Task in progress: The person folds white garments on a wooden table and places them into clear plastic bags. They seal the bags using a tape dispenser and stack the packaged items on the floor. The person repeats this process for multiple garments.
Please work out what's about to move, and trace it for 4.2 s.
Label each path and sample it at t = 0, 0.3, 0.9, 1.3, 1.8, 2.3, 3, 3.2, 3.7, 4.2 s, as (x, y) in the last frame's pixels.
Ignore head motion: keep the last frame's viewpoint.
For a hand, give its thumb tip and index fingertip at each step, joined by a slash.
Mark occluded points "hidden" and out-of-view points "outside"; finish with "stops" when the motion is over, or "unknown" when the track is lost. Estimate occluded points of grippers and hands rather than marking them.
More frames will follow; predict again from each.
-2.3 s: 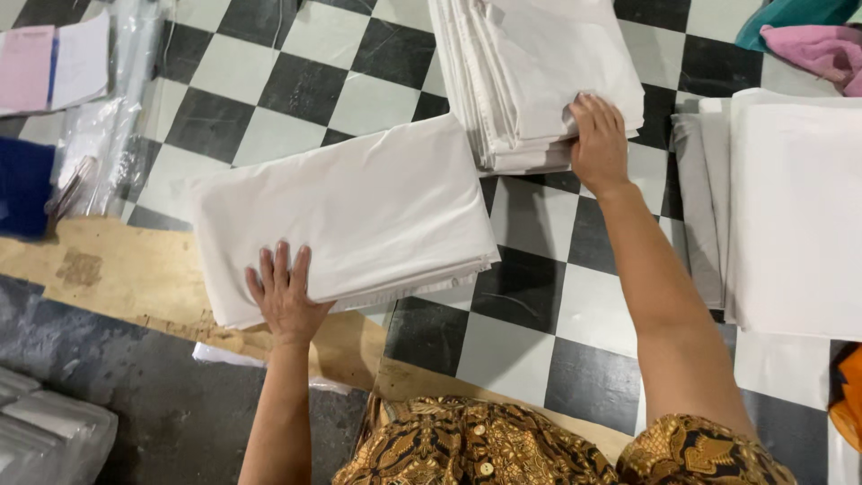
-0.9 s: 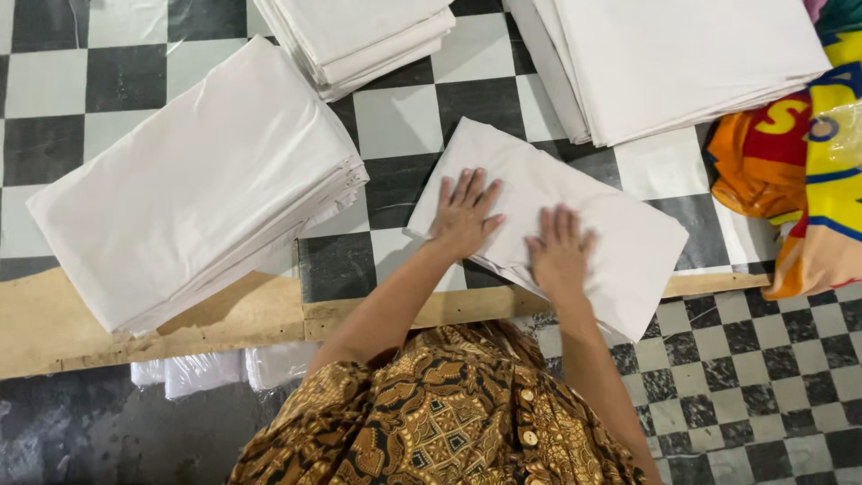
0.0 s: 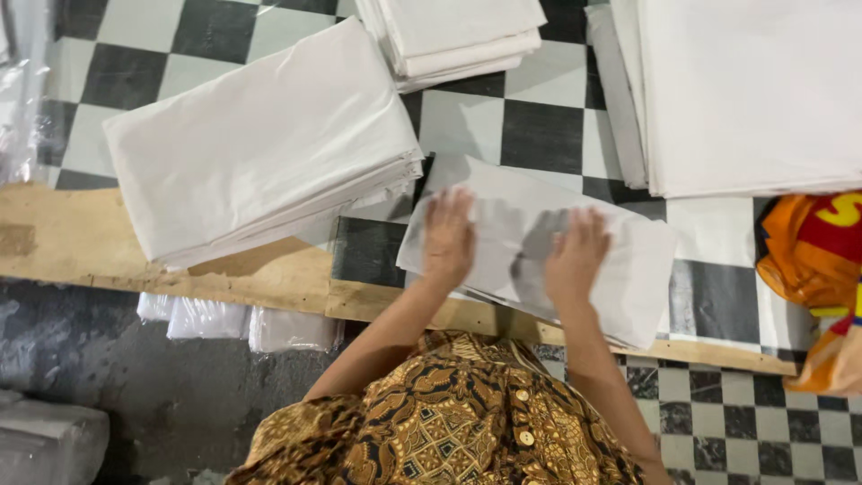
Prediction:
folded white garment: (536, 249) (542, 254) (591, 276) (408, 130) (358, 150) (384, 151) (383, 159) (369, 162) (386, 164) (378, 154)
stack of folded white garments: (263, 145) (263, 145) (263, 145) (263, 145) (263, 145) (263, 145) (263, 145) (263, 145) (263, 145) (369, 153)
left hand: (469, 223)/(470, 191) (466, 232)/(455, 199) (475, 273)/(469, 264) (241, 202)/(243, 185) (229, 215)/(213, 209) (298, 170)/(279, 141) (298, 170)/(273, 141) (298, 180)/(272, 147) (304, 181)/(274, 149) (263, 238)/(265, 244)
right hand: (555, 236)/(573, 211) (594, 260)/(626, 237) (677, 259)/(678, 262) (593, 113)/(586, 81) (480, 122)/(494, 124) (326, 172)/(312, 128) (446, 53)/(462, 52) (414, 51)/(421, 30) (432, 104)/(446, 54) (508, 130)/(525, 131)

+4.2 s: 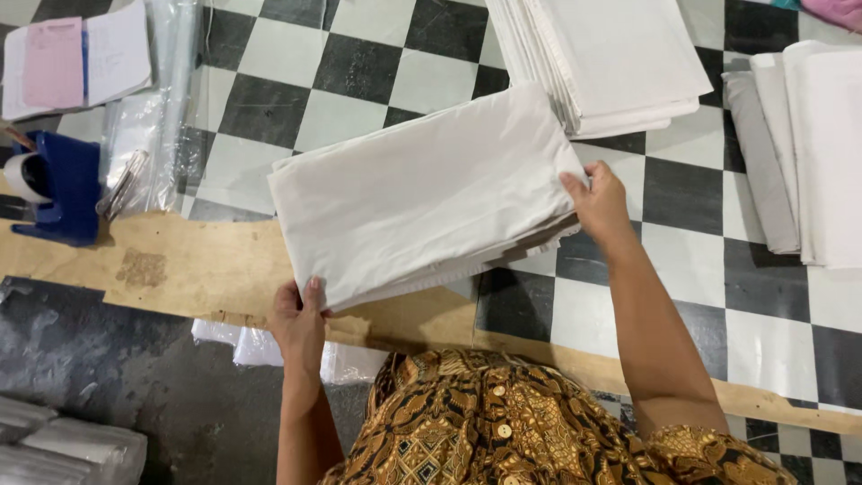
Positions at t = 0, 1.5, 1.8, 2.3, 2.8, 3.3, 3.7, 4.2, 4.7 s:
folded white garment: (428, 195) (329, 134) (335, 137) (339, 133) (342, 145) (333, 135) (353, 136) (338, 126) (359, 144)
stack of folded white garments: (428, 205) (342, 137) (354, 134) (356, 130) (363, 137) (354, 133) (370, 135) (360, 129) (375, 143)
left hand: (313, 279)/(314, 283) (306, 269)/(295, 264) (300, 218)/(289, 209) (315, 227)/(298, 241) (310, 252)/(286, 275) (295, 228)/(301, 218) (311, 246)/(306, 263) (288, 231)/(279, 237) (313, 263)/(285, 257)
right hand: (562, 172)/(579, 172) (332, 165)/(330, 129) (379, 226)/(385, 244) (375, 248)/(377, 270) (397, 229)/(390, 244) (379, 205)/(357, 225) (421, 196)/(410, 210) (462, 101)/(422, 114) (434, 125)/(429, 118)

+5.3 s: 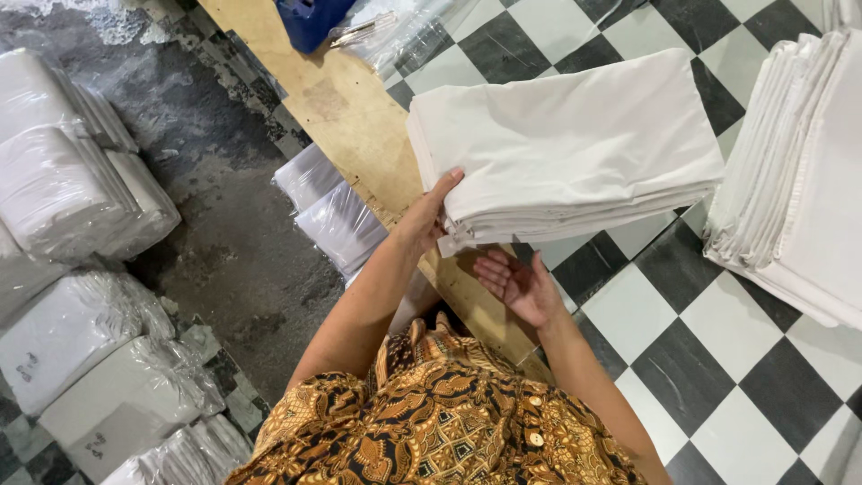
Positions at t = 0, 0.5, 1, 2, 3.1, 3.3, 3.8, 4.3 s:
folded white garment: (566, 141) (555, 155) (556, 150) (550, 150) (548, 169) (558, 163) (546, 166) (539, 188)
stack of folded white garments: (566, 152) (552, 164) (553, 160) (545, 161) (540, 179) (551, 172) (535, 175) (529, 195)
left hand: (456, 174)/(464, 192) (435, 200)/(439, 198) (440, 195)/(434, 178) (471, 167)/(462, 128) (466, 161)/(456, 127) (459, 152)/(459, 124) (454, 154)/(425, 120) (439, 170)/(410, 129)
right hand: (541, 250)/(490, 253) (694, 213)/(653, 189) (671, 155)/(694, 155) (598, 132)/(631, 100) (610, 86)/(643, 70) (464, 186)/(471, 146) (664, 146)/(677, 156) (641, 247)/(648, 271)

